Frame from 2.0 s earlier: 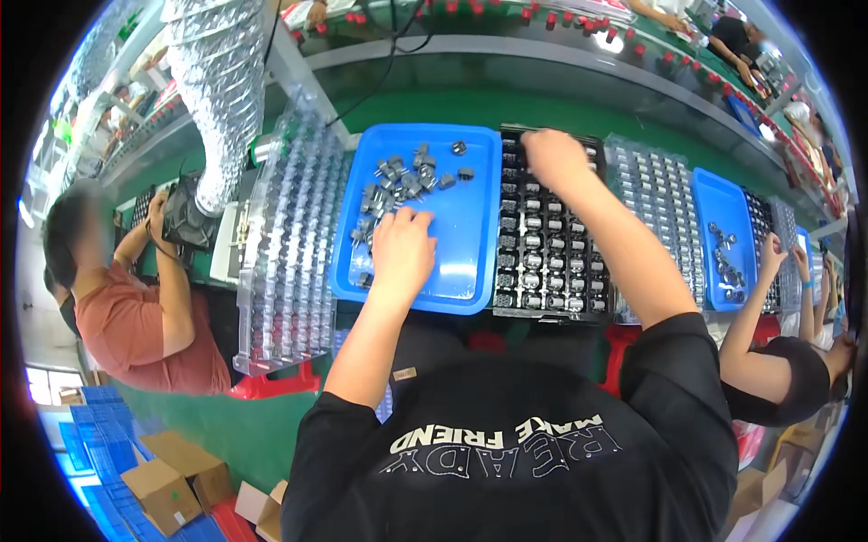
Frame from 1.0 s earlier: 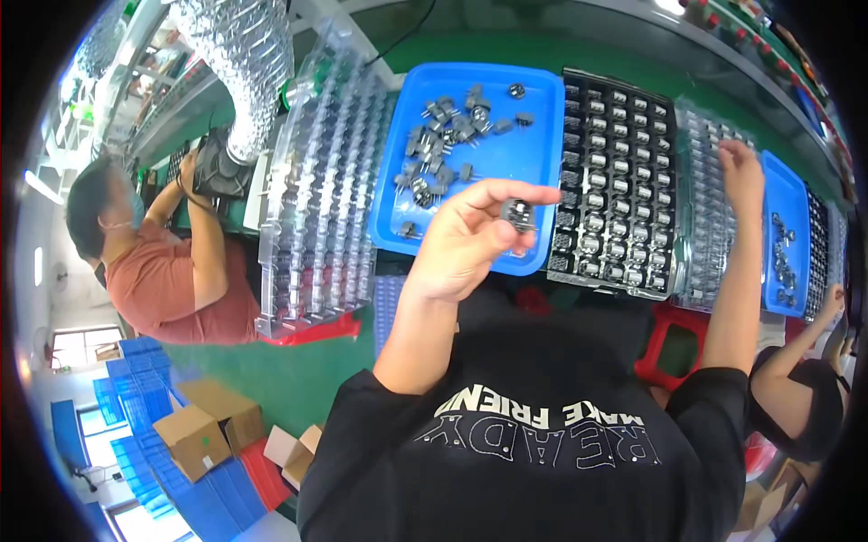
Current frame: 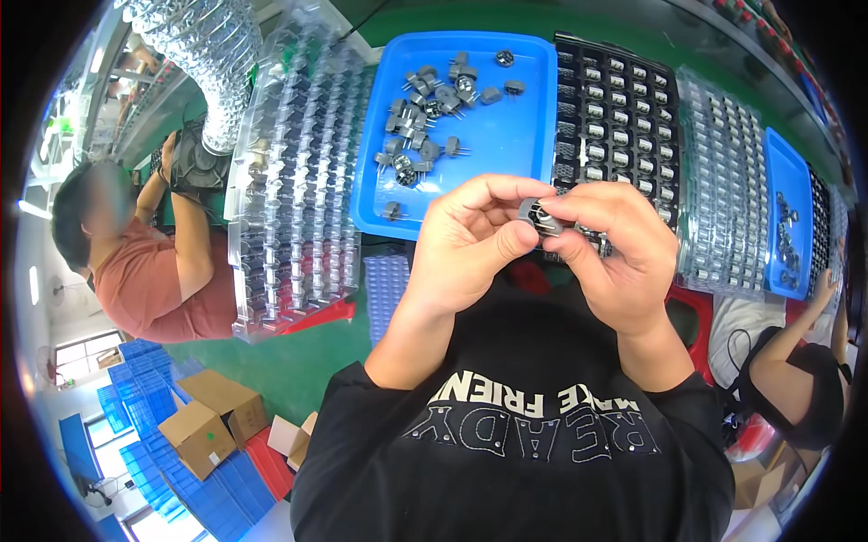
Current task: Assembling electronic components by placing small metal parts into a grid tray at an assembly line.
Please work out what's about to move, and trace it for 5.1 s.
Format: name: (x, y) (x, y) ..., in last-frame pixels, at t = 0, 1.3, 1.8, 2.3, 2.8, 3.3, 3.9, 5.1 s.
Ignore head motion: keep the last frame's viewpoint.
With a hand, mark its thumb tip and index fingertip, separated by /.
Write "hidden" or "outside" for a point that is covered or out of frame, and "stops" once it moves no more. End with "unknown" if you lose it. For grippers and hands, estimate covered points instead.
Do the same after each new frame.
grey pronged plug base: hidden (453, 160) (440, 179) (484, 183) (532, 216) (525, 232) (596, 99) (565, 48)
small silver metal part: hidden hidden hidden hidden (560, 214) (542, 235) hidden hidden
left hand: (536, 231)/(538, 184) (464, 170)/(458, 143) (450, 186)/(448, 151) (473, 189)/(487, 154) (526, 226)/(534, 185) (523, 242)/(532, 201) (432, 156)/(424, 126) (459, 168)/(462, 144)
right hand: (548, 232)/(555, 203) (590, 57)/(591, 55) (705, 106)/(721, 113) (723, 119)/(723, 113) (569, 231)/(577, 202) (542, 246)/(546, 217) (610, 102)/(615, 99) (712, 106)/(718, 110)

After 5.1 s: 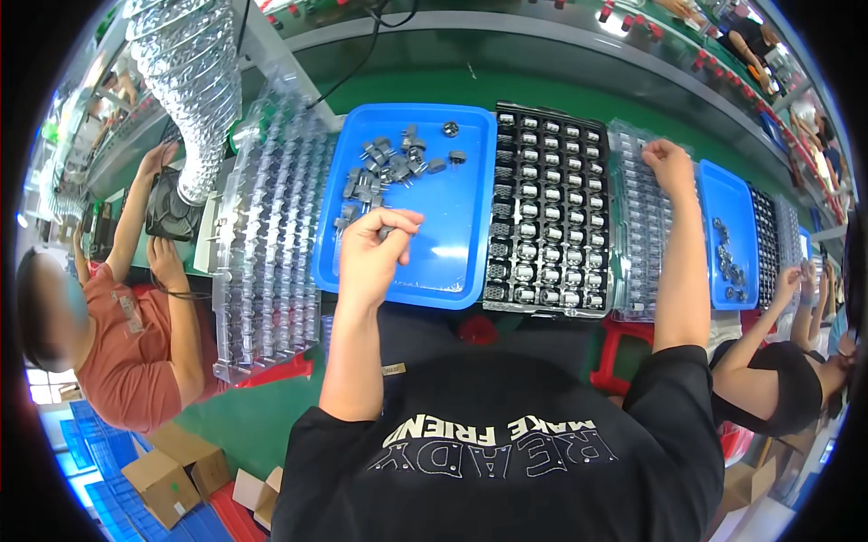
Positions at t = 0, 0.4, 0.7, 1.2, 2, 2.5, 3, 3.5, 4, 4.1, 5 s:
grey pronged plug base: (385, 233) (427, 231) (435, 241) (472, 255) (463, 266) (489, 184) (504, 135) stops
small silver metal part: hidden hidden hidden (503, 254) (470, 270) hidden hidden hidden hidden hidden hidden
grey pronged plug base: hidden hidden hidden (401, 233) (401, 233) (407, 231) (411, 229) (417, 235) (454, 252) (465, 253) (467, 245)
small silver metal part: hidden hidden hidden hidden hidden hidden hidden hidden (566, 202) (512, 251) (475, 241)
left hand: (408, 231)/(412, 210) (412, 233)/(435, 205) (412, 241)/(435, 218) (454, 252)/(473, 232) (451, 269)/(467, 242) (422, 259)/(416, 219) (411, 238)/(415, 218) (402, 240)/(417, 211) (442, 257)/(457, 229) (456, 258)/(467, 230) (473, 252)/(466, 226)
right hand: (646, 152)/(651, 154) (657, 150)/(658, 153) (655, 148)/(656, 144) (505, 266)/(509, 235) (467, 283)/(475, 259) (512, 154)/(517, 149) (559, 129)/(564, 117) (649, 147)/(650, 142) (570, 208)/(565, 190) (524, 257)/(524, 233) (491, 243)/(496, 236)

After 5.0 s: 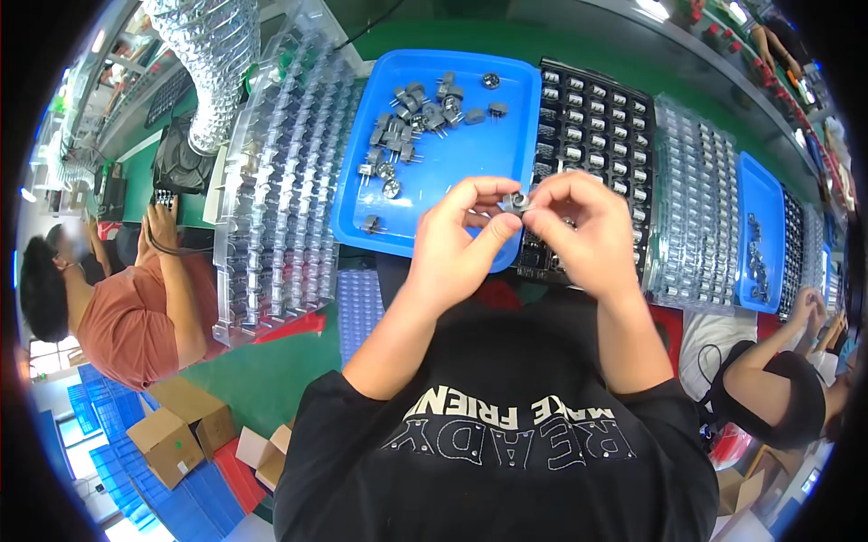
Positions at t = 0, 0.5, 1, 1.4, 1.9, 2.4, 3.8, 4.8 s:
grey pronged plug base: (513, 203) (538, 151) (557, 110) (557, 110) (557, 110) (557, 110) hidden hidden
grey pronged plug base: (498, 110) (484, 135) (467, 166) (505, 199) (527, 233) (515, 246) hidden hidden
small silver metal part: hidden hidden hidden hidden (546, 235) (527, 247) hidden hidden
grey pronged plug base: hidden hidden hidden hidden hidden hidden (421, 159) (524, 237)
left hand: (518, 212)/(511, 183) (492, 116)/(493, 104) (457, 163)/(469, 140) (478, 194)/(506, 176) (500, 211)/(538, 215) (498, 223)/(534, 227) (436, 170)/(423, 146) (517, 243)/(534, 211)
right hand: (538, 205)/(545, 197) (550, 112)/(548, 104) (706, 162)/(711, 165) (719, 164)/(719, 157) (559, 239)/(561, 215) (532, 260)/(535, 233) (713, 155)/(716, 154) (537, 260)/(545, 228)

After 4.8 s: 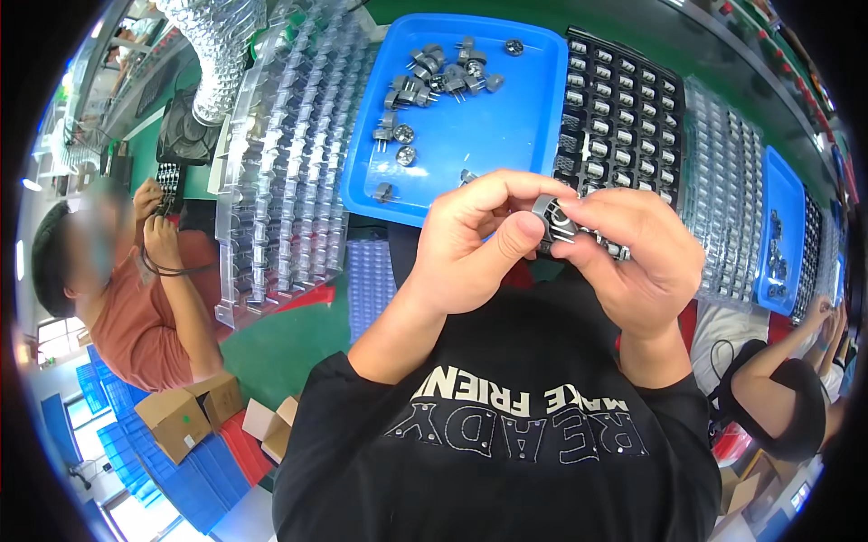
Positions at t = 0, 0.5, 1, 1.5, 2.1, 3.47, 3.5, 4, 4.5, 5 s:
small silver metal part: (562, 221) (546, 199) hidden hidden hidden hidden hidden hidden hidden hidden
grey pronged plug base: (468, 178) (468, 178) (465, 168) (432, 161) (495, 180) (545, 211) (546, 201) hidden hidden hidden
left hand: (541, 219)/(557, 185) (535, 214)/(529, 173) (472, 174)/(468, 159) (435, 172)/(431, 139) (520, 189)/(526, 138) (556, 242)/(550, 183) (550, 230)/(544, 174) (410, 150)/(409, 122) (418, 143)/(424, 125) (458, 144)/(466, 122)
right hand: (560, 239)/(572, 204) (560, 207)/(570, 195) (590, 120)/(591, 107) (720, 130)/(729, 131) (732, 122)/(729, 112) (567, 218)/(578, 207) (573, 208)/(581, 200) (566, 142)/(567, 138) (740, 171)/(750, 177) (746, 173)/(746, 170)

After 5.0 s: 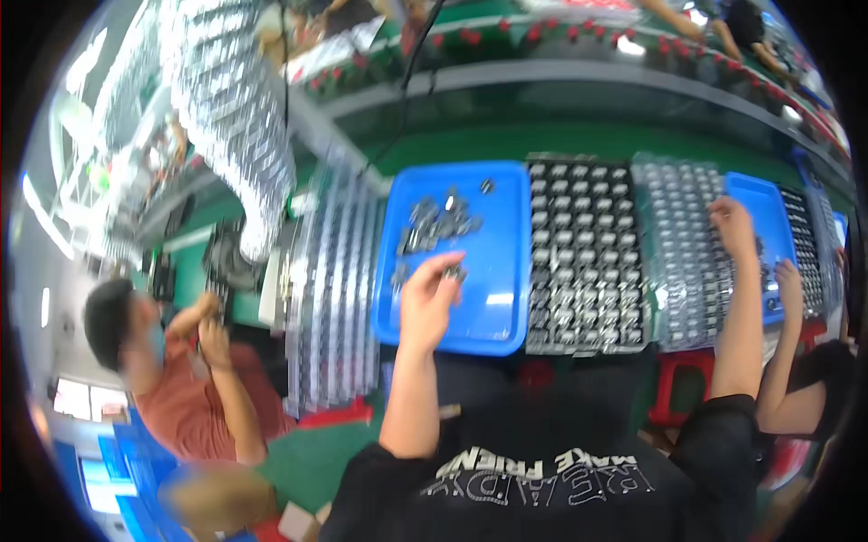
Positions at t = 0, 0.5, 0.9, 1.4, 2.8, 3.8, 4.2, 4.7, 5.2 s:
grey pronged plug base: (453, 275) (508, 283) (525, 314) (529, 323) hidden hidden hidden hidden hidden
small silver metal part: hidden (580, 286) (533, 318) (535, 326) hidden hidden hidden hidden hidden
grey pronged plug base: hidden (410, 303) (410, 303) (410, 303) (466, 301) (502, 310) (499, 320) (515, 303) (530, 299)
left hand: (454, 279)/(458, 261) (484, 281)/(504, 265) (507, 326)/(510, 284) (523, 339)/(517, 298) (467, 302)/(468, 280) (498, 323)/(505, 284) (498, 333)/(504, 296) (511, 320)/(515, 283) (420, 277)/(413, 263)
right hand: (717, 214)/(717, 211) (589, 289)/(585, 274) (529, 335)/(541, 310) (529, 340)/(540, 314) (681, 174)/(694, 173) (525, 319)/(522, 296) (515, 334)/(510, 314) (528, 306)/(528, 297) (554, 294)/(554, 292)

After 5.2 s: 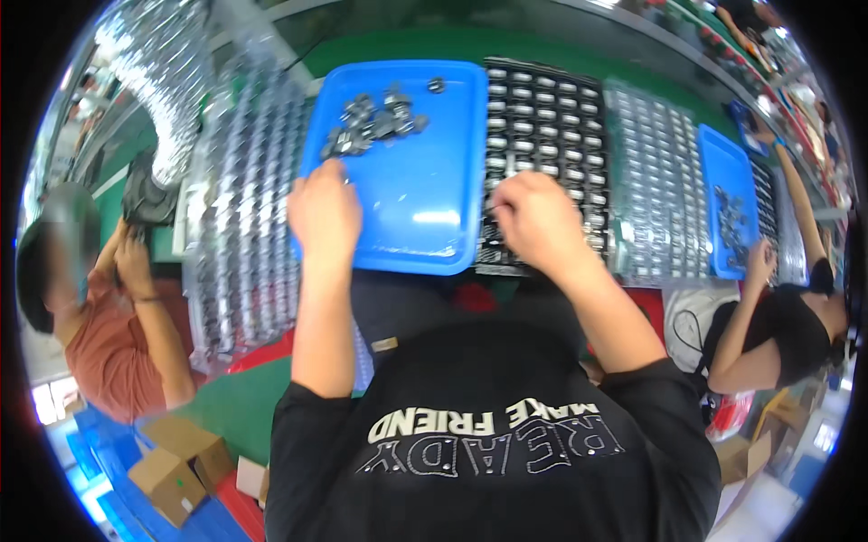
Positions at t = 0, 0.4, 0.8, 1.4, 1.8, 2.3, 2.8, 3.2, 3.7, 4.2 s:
grey pronged plug base: hidden (345, 188) (375, 188) (429, 185) (465, 203) (469, 208) (462, 238) (455, 250) (466, 270) hidden
small silver metal part: hidden hidden hidden hidden hidden (553, 210) (480, 242) (472, 255) (476, 267) hidden
left hand: (344, 191)/(336, 175) (361, 192)/(359, 174) (376, 196)/(370, 170) (418, 197)/(423, 161) (459, 215)/(462, 180) (462, 219)/(468, 182) (462, 253)/(465, 203) (457, 263)/(458, 220) (468, 289)/(466, 247) (344, 215)/(326, 187)
right hand: (501, 206)/(501, 204) (654, 136)/(667, 134) (666, 138)/(669, 139) (672, 141)/(673, 137) (666, 138)/(669, 135) (557, 210)/(555, 183) (472, 258)/(480, 221) (468, 269)/(476, 235) (474, 294)/(493, 268) (499, 235)/(500, 232)

